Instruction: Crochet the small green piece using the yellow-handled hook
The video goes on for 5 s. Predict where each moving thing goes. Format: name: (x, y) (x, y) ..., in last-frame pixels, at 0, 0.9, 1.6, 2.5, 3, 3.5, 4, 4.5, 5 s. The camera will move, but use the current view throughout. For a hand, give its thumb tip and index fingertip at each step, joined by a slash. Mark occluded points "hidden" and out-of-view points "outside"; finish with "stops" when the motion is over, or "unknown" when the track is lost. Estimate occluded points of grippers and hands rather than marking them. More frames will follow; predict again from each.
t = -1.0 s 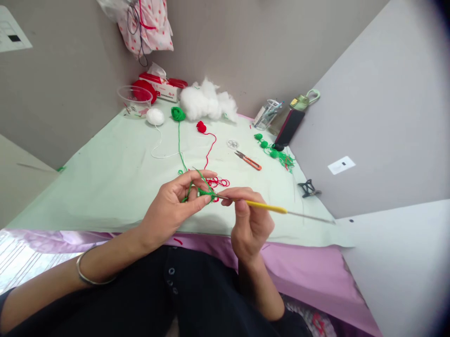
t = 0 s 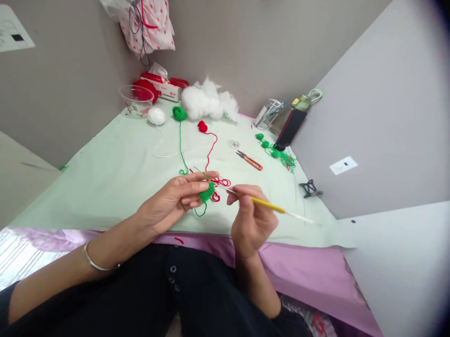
yellow-handled crochet hook: (264, 204) (265, 209) (276, 205) (266, 181) (259, 172) (261, 175) (257, 172) (271, 183) (263, 185)
small green crochet piece: (207, 193) (209, 193) (208, 191) (245, 207) (233, 192) (229, 193) (224, 190) (228, 185) (222, 191)
small coil of green yarn: hidden hidden hidden (190, 184) (154, 168) stops
left hand: (217, 186)/(221, 181) (215, 192)/(218, 177) (215, 185)/(216, 170) (166, 126)/(166, 127) (192, 161)/(216, 148) (159, 149)/(155, 158) (195, 153)/(217, 141) (231, 191)/(234, 167) (229, 190)/(227, 147)
right hand: (240, 193)/(230, 186) (242, 201)/(229, 195) (252, 198)/(238, 193) (268, 178)/(255, 190) (249, 170)/(238, 176) (251, 170)/(239, 176) (245, 168)/(234, 173) (256, 174)/(244, 173) (243, 178)/(232, 177)

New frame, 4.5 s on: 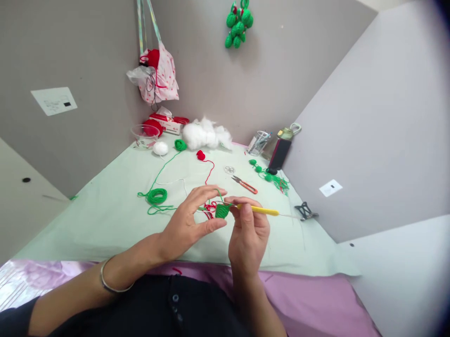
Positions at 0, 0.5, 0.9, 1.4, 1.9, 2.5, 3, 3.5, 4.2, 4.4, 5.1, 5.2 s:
yellow-handled crochet hook: (259, 210) (252, 212) (253, 215) (257, 210) (229, 255) (261, 226) (235, 242) (256, 215) (255, 234) (238, 253) (256, 231) (258, 221)
small green crochet piece: (222, 212) (218, 218) (218, 215) (214, 215) (214, 217) (211, 214) (212, 213) (218, 216) (212, 214) (215, 223) (212, 213) (213, 215)
left hand: (225, 217)/(228, 195) (223, 216)/(222, 177) (221, 214)/(221, 184) (219, 214)/(218, 188) (223, 217)/(221, 193) (218, 210)/(218, 190) (225, 214)/(224, 194) (220, 214)/(225, 198) (219, 217)/(220, 198) (222, 213)/(223, 197) (220, 210)/(223, 201) (219, 211)/(222, 198)
right hand: (245, 201)/(236, 201) (235, 205)/(225, 205) (234, 208)/(226, 207) (245, 207)/(233, 210) (222, 224)/(216, 216) (242, 216)/(233, 214) (223, 219)/(217, 212) (237, 209)/(230, 208) (229, 223)/(220, 215) (226, 225)/(220, 217) (232, 219)/(226, 213) (238, 215)/(229, 212)

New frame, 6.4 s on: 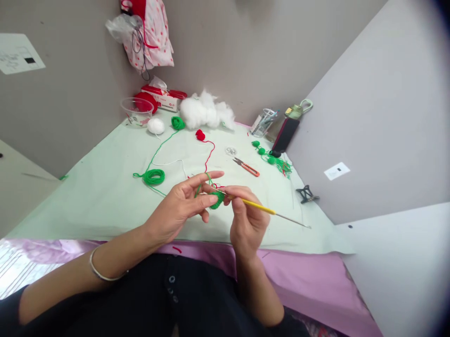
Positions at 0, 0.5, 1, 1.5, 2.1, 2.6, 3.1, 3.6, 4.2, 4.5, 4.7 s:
yellow-handled crochet hook: (256, 206) (253, 200) (265, 200) (262, 199) (262, 194) (259, 192) (241, 226) (230, 230) (255, 193) (260, 198) (235, 228)
left hand: (224, 195)/(226, 173) (220, 193)/(224, 177) (218, 199)/(222, 180) (218, 192)/(222, 177) (218, 191)/(222, 178) (218, 195)/(222, 181) (221, 193)/(224, 179) (223, 195)/(226, 178) (216, 196)/(222, 182) (214, 197)/(221, 182) (218, 199)/(221, 179)
right hand: (235, 196)/(224, 192) (238, 194)/(230, 191) (243, 197)/(232, 193) (242, 195)/(230, 193) (245, 190)/(234, 189) (248, 189)/(235, 192) (226, 203)/(219, 196) (223, 202)/(216, 194) (244, 190)/(234, 190) (242, 195)/(230, 192) (220, 206)/(213, 197)

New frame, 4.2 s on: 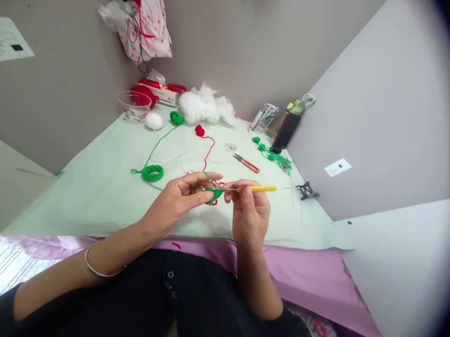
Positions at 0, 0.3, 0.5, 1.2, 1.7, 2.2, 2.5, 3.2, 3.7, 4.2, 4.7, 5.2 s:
yellow-handled crochet hook: (257, 189) (261, 195) (235, 225) (258, 199) (254, 208) (256, 198) (265, 199) (261, 193) (263, 210) (267, 200) (253, 210) (256, 191)
left hand: (216, 192)/(223, 178) (214, 193)/(221, 178) (218, 195)/(221, 175) (220, 193)/(225, 175) (223, 196)/(226, 180) (220, 188)/(219, 166) (218, 187)/(222, 176) (218, 194)/(224, 178) (216, 195)/(223, 176) (220, 189)/(224, 172) (220, 188)/(225, 179) (218, 192)/(226, 180)
right hand: (245, 186)/(234, 186) (242, 192)/(231, 189) (221, 202)/(213, 193) (239, 193)/(229, 191) (233, 195)/(223, 191) (232, 193)/(225, 187) (240, 193)/(231, 188) (247, 191)/(235, 191) (238, 202)/(227, 194) (246, 195)/(235, 190) (232, 198)/(226, 190) (244, 187)/(235, 186)

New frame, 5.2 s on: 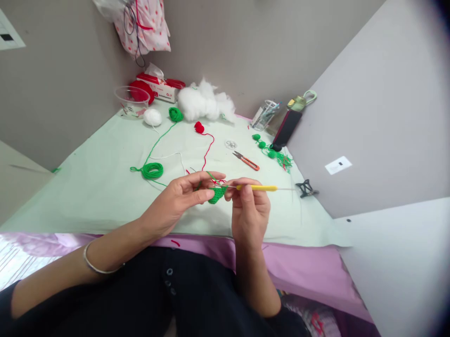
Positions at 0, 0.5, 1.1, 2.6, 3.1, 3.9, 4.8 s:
yellow-handled crochet hook: (257, 188) (265, 198) (262, 197) (258, 188) (261, 188) (251, 237) (253, 202)
small green crochet piece: (217, 194) (213, 192) (214, 193) (219, 198) (216, 194) (209, 187) (214, 194)
right hand: (245, 185)/(236, 183) (243, 194)/(230, 189) (243, 191)/(231, 188) (250, 183)/(239, 185) (251, 185)/(239, 187) (225, 213)/(221, 203) (235, 194)/(226, 187)

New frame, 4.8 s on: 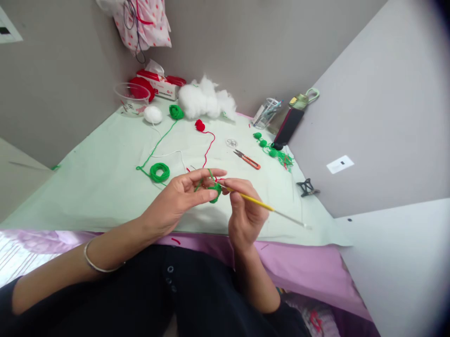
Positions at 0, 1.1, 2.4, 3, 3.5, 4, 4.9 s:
yellow-handled crochet hook: (254, 200) (255, 191) (230, 224) (257, 185) (260, 208) (269, 201) (260, 195)
left hand: (221, 192)/(227, 173) (220, 195)/(226, 174) (222, 188)/(226, 172) (217, 189)/(224, 172) (215, 190)/(222, 181) (219, 188)/(224, 173) (218, 189)/(229, 175)
right hand: (235, 192)/(227, 185) (239, 186)/(230, 184) (220, 197)/(217, 188) (246, 183)/(234, 183) (236, 198)/(225, 191) (247, 194)/(234, 189) (240, 189)/(230, 185)

